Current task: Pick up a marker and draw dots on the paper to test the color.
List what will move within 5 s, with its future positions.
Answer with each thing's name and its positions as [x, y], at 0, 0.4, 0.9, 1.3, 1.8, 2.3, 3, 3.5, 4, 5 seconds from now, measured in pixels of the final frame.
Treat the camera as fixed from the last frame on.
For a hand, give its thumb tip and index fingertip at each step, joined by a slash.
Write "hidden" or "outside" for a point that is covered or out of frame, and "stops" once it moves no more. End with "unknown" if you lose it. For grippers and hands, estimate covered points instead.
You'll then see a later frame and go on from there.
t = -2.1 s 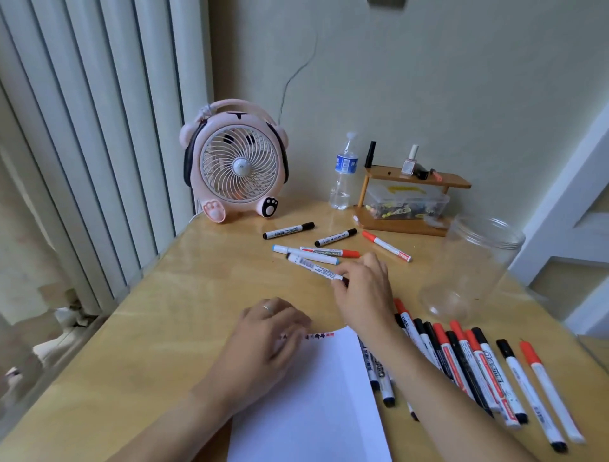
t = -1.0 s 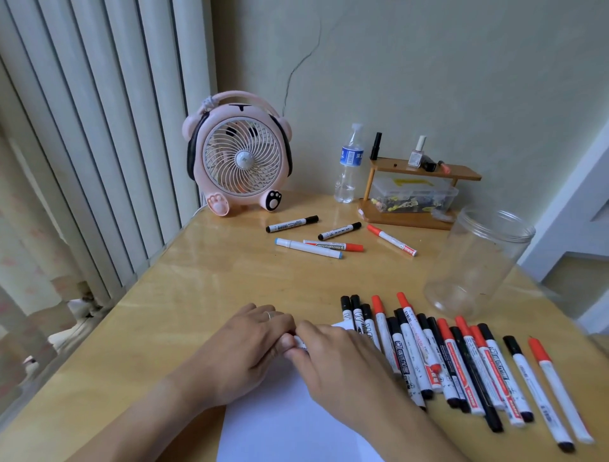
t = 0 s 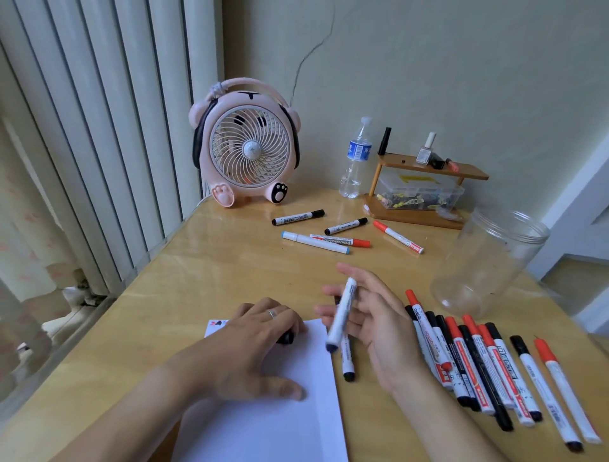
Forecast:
black-capped whiteboard marker: [341, 312] [350, 285] [332, 294] [362, 286] [353, 302] [346, 305] [345, 306] [348, 305] [357, 301] [331, 302]
white sheet of paper: [266, 410] [282, 409] [266, 409] stops
left hand: [307, 391]/[301, 336] [318, 379]/[306, 336] [275, 306]/[275, 307] [300, 360]/[307, 313] [292, 360]/[308, 314] [293, 363]/[309, 317] [292, 362]/[307, 321] [291, 364]/[307, 321] [256, 312]/[280, 301] [291, 312]/[296, 306]
right hand: [356, 298]/[335, 272] [339, 284]/[343, 287] [311, 294]/[304, 293] [337, 286]/[321, 289] [325, 303]/[332, 310] [323, 309]/[332, 315] [322, 312]/[331, 316] [324, 309]/[333, 314] [330, 298]/[339, 308] [336, 288]/[314, 301]

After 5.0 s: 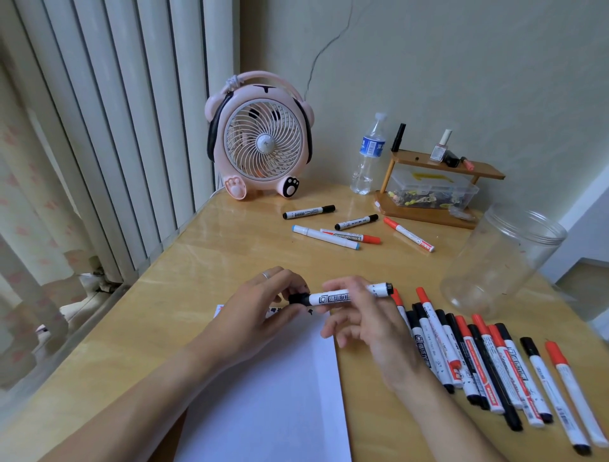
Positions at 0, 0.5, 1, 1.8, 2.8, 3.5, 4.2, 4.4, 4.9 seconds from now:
black-capped whiteboard marker: [341, 295] [329, 319] [342, 331] [374, 315] [358, 346] stops
white marker with blue end: [326, 237] [326, 237] [326, 237] [326, 237] [322, 243] [298, 295] [315, 316] [314, 315] [311, 311]
white sheet of paper: [269, 389] [269, 389] [269, 389] [296, 400] [280, 394] stops
left hand: [301, 304]/[305, 297] [299, 303]/[302, 303] [295, 312]/[304, 315] [337, 372]/[348, 334] [267, 283]/[282, 279] [266, 256]/[276, 249] [304, 302]/[293, 325] [304, 296]/[293, 317] [302, 286]/[292, 305]
right hand: [346, 281]/[324, 293] [332, 319]/[324, 314] [315, 322]/[332, 330] [339, 310]/[340, 315] [341, 250]/[339, 254] [306, 299]/[309, 308] [299, 317]/[314, 316] [298, 315]/[316, 319] [295, 308]/[323, 322]

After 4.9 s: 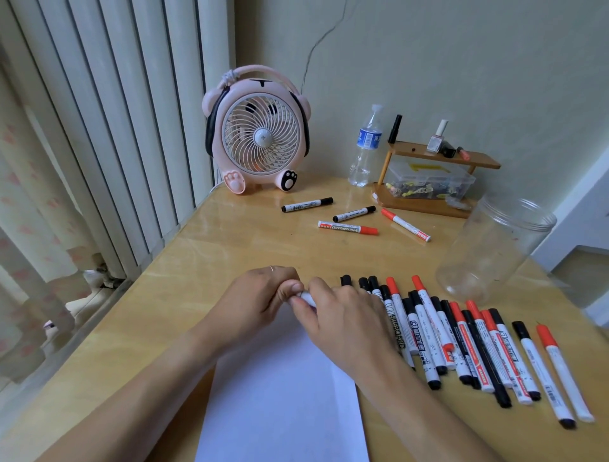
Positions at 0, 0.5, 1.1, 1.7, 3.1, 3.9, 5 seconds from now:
white marker with blue end: [309, 299] [364, 264] [364, 277] [364, 283] [371, 279] [351, 282] [357, 279]
left hand: [300, 276]/[292, 294] [288, 286]/[292, 284] [318, 325]/[320, 287] [314, 326]/[322, 289] [289, 291]/[305, 269] [299, 298]/[303, 291] [314, 294]/[315, 292]
right hand: [294, 296]/[321, 309] [354, 271]/[349, 235] [334, 269]/[331, 269] [340, 285]/[348, 297] [347, 281]/[354, 295] [320, 287]/[328, 287] [356, 265]/[364, 272]

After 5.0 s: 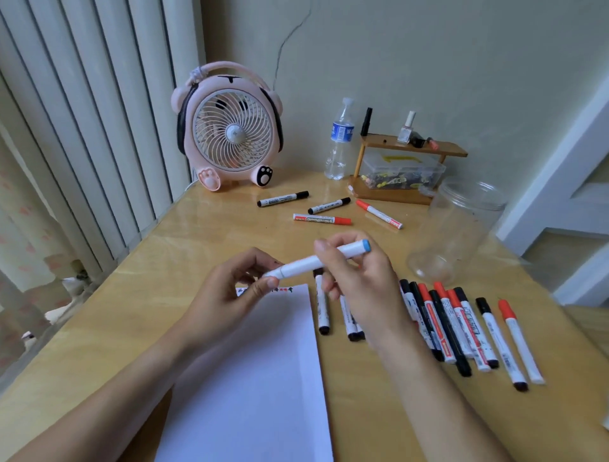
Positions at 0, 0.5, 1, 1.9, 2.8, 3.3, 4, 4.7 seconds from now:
white marker with blue end: [316, 261] outside outside hidden hidden hidden hidden hidden
red-capped whiteboard marker: [323, 219] [323, 219] [323, 219] [323, 219] [323, 219] [314, 220] [301, 260] [286, 301]
left hand: [279, 279]/[280, 277] [488, 379]/[505, 332] outside outside [290, 275]/[297, 269] [239, 264]/[250, 254] [265, 265]/[263, 270] [269, 281]/[252, 303]
right hand: [314, 247]/[324, 254] outside outside outside [372, 272]/[361, 274] [322, 226]/[315, 206] [282, 249]/[284, 251] [258, 291]/[275, 298]

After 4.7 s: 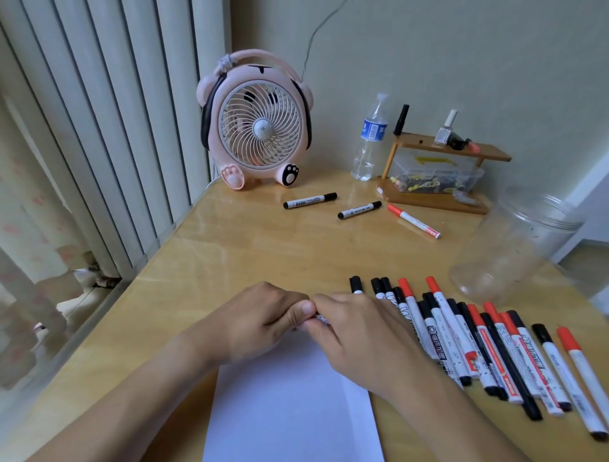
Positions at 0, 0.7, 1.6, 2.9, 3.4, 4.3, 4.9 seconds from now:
red-capped whiteboard marker: [321, 317] [367, 287] [358, 303] [356, 309] [357, 300] stops
white sheet of paper: [292, 392] [292, 392] [272, 380] [257, 398] stops
left hand: [316, 303]/[294, 326] [320, 359]/[320, 302] [274, 272]/[273, 282] [301, 345]/[305, 282] [300, 344]/[304, 282] [300, 343]/[312, 292] [301, 312]/[310, 286]
right hand: [308, 318]/[320, 321] [366, 271]/[350, 259] [335, 291]/[335, 285] [321, 303]/[325, 300] [315, 303]/[324, 311] [313, 301]/[323, 309] [319, 303]/[329, 310]

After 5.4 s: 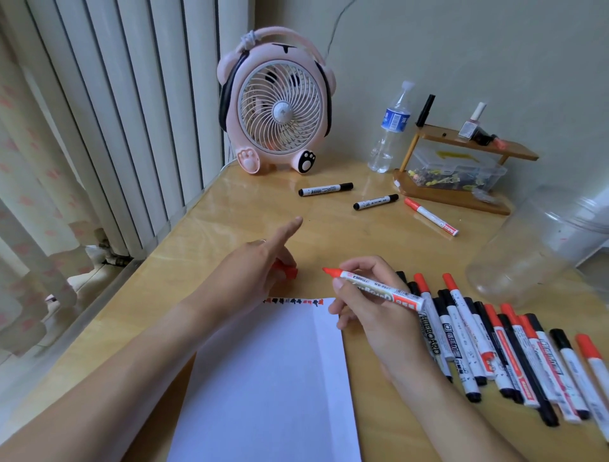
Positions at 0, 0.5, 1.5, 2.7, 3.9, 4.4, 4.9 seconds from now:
red-capped whiteboard marker: [375, 289] [372, 287] [350, 283] [421, 285] hidden hidden hidden
white marker with black cap: [325, 190] [325, 190] [325, 190] [325, 190] [325, 190] [336, 200] [324, 204]
white sheet of paper: [268, 381] [268, 381] [268, 381] [276, 393] [311, 336] stops
left hand: [281, 270]/[304, 214] [305, 273]/[320, 219] [313, 270]/[307, 283] [344, 385]/[353, 335] [293, 248]/[302, 248] [289, 252]/[299, 251] [286, 249]/[297, 245]
right hand: [338, 280]/[340, 273] [348, 278]/[351, 280] [345, 289]/[349, 284] [414, 281]/[426, 268] [331, 205]/[318, 186] [314, 191]/[328, 194] [321, 216]/[336, 200]

